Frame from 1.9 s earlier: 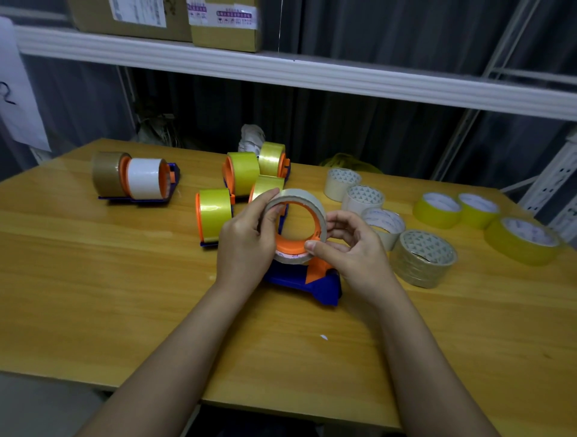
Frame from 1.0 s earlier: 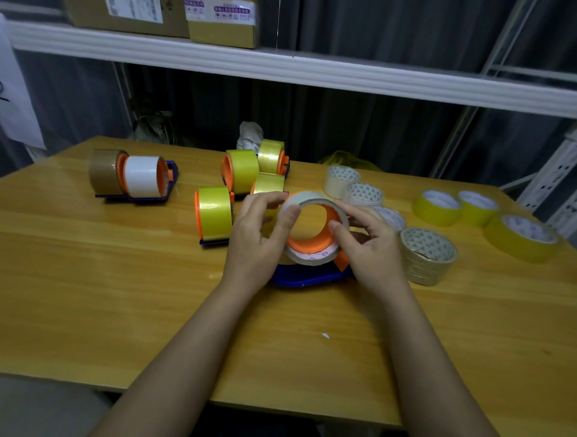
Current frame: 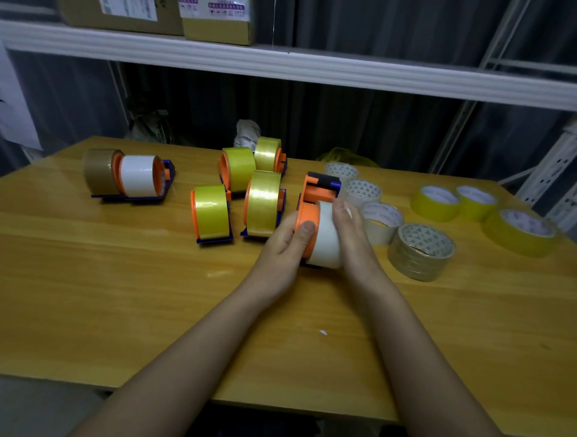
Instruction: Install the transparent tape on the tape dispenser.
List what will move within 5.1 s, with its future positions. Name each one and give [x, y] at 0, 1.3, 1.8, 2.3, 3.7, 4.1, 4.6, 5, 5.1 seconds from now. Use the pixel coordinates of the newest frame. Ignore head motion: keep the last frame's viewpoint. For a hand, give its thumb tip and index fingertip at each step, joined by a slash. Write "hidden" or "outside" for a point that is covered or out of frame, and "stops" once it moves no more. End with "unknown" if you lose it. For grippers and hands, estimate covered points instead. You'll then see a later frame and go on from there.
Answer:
orange and blue tape dispenser: [314, 209] [319, 198] [320, 193] [322, 192] [327, 177] [340, 159] [390, 132] [394, 118] [396, 124]
whitish clear tape roll: [328, 235] [330, 232] [330, 226] [331, 231] [336, 223] [350, 210] [402, 175] [518, 177] [507, 194]
left hand: [312, 221]/[327, 213] [309, 214]/[323, 223] [298, 210]/[317, 217] [305, 215]/[314, 229] [303, 189]/[325, 207] [331, 172]/[339, 207] [358, 126]/[374, 159] [372, 106]/[389, 142] [371, 104]/[382, 141]
right hand: [336, 196]/[320, 198] [332, 201]/[331, 198] [324, 210]/[334, 191] [336, 202]/[332, 199] [331, 215]/[344, 188] [359, 177]/[351, 175] [411, 151]/[411, 138] [548, 148]/[539, 148] [521, 162]/[523, 158]

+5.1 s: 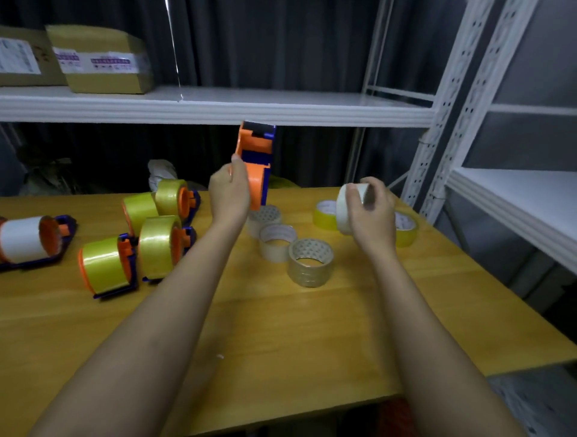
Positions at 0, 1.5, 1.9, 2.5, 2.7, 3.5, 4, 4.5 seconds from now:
orange and blue tape dispenser: [255, 167] [231, 179] [206, 203] [213, 219] [212, 216] [213, 219] stops
whitish clear tape roll: [354, 208] [357, 245] stops
yellowish transparent tape roll: [327, 214] [282, 184] [235, 227] [237, 246] [236, 248] [233, 251] [231, 250] [241, 257]
left hand: [232, 153]/[246, 181] [211, 175]/[226, 197] [196, 209]/[218, 222] [199, 223]/[219, 239] [198, 224]/[215, 243] [196, 224]/[221, 250] [202, 225]/[224, 250] [213, 237]/[231, 256]
right hand: [354, 183]/[361, 178] [286, 189]/[287, 183] [231, 224]/[234, 229] [222, 245]/[238, 209] [219, 245]/[235, 217] [218, 237]/[230, 220] [214, 246]/[232, 220] [236, 234]/[233, 230]

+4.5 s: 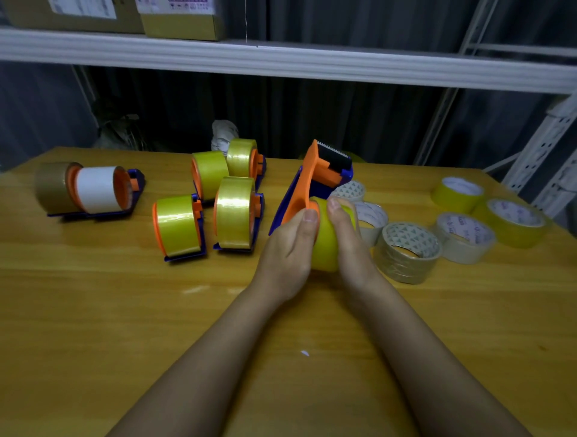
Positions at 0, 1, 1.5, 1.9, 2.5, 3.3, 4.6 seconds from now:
orange and blue tape dispenser: [311, 187] [331, 185] [326, 189] [309, 185] [320, 177] [303, 193] [310, 195]
yellowish transparent tape roll: [332, 234] [331, 232] [323, 230] [303, 217] [315, 208] [296, 233] [298, 235]
left hand: [308, 206]/[328, 232] [298, 194]/[323, 217] [319, 202]/[301, 195] [273, 179]/[298, 201] [286, 195]/[309, 194] [283, 209]/[310, 221] [286, 213]/[311, 221]
right hand: [332, 205]/[322, 201] [352, 203]/[316, 204] [358, 201]/[326, 202] [331, 203]/[311, 207] [344, 206]/[326, 198] [288, 266]/[303, 197] [288, 272]/[301, 204]

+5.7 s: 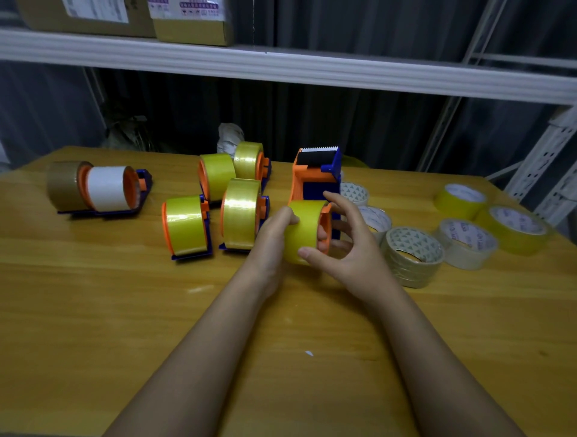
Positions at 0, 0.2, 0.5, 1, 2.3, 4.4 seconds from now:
left hand: [298, 218]/[322, 229] [296, 214]/[318, 227] [298, 218]/[323, 227] [304, 216]/[319, 217] [299, 213]/[317, 229] [298, 216]/[303, 218]
right hand: [299, 252]/[322, 191] [295, 265]/[315, 191] [296, 260]/[314, 196] stops

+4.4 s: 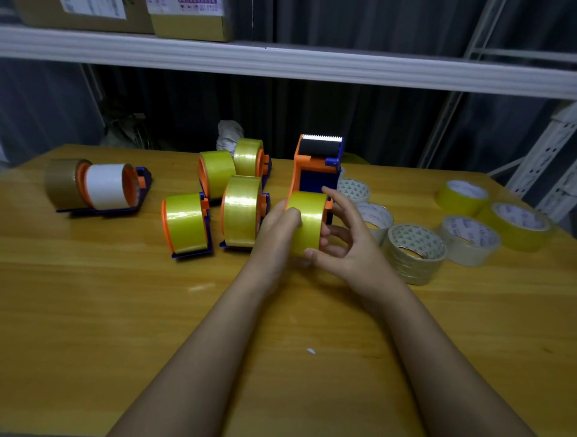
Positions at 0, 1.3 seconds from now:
left hand: [299, 213]/[305, 215] [311, 221]/[312, 210]
right hand: [301, 254]/[319, 188] [320, 229]/[330, 191]

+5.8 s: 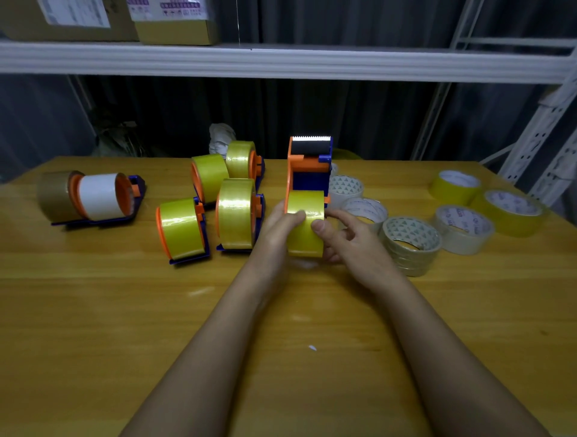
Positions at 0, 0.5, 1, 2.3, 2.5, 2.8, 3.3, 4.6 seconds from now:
orange and blue tape dispenser: hidden [304, 189] [309, 192] [308, 190] [305, 190] [315, 195] [327, 197] [319, 198]
yellowish transparent tape roll: [306, 223] [315, 227] [315, 233] [317, 232] [314, 231] [320, 236] [325, 237] [315, 236]
right hand: [317, 223]/[318, 203] [328, 213]/[326, 211] [325, 216]/[322, 212] [330, 211]/[329, 204] [329, 215]/[323, 209] [342, 208]/[336, 209] [356, 204]/[349, 205] [357, 198]/[352, 202]

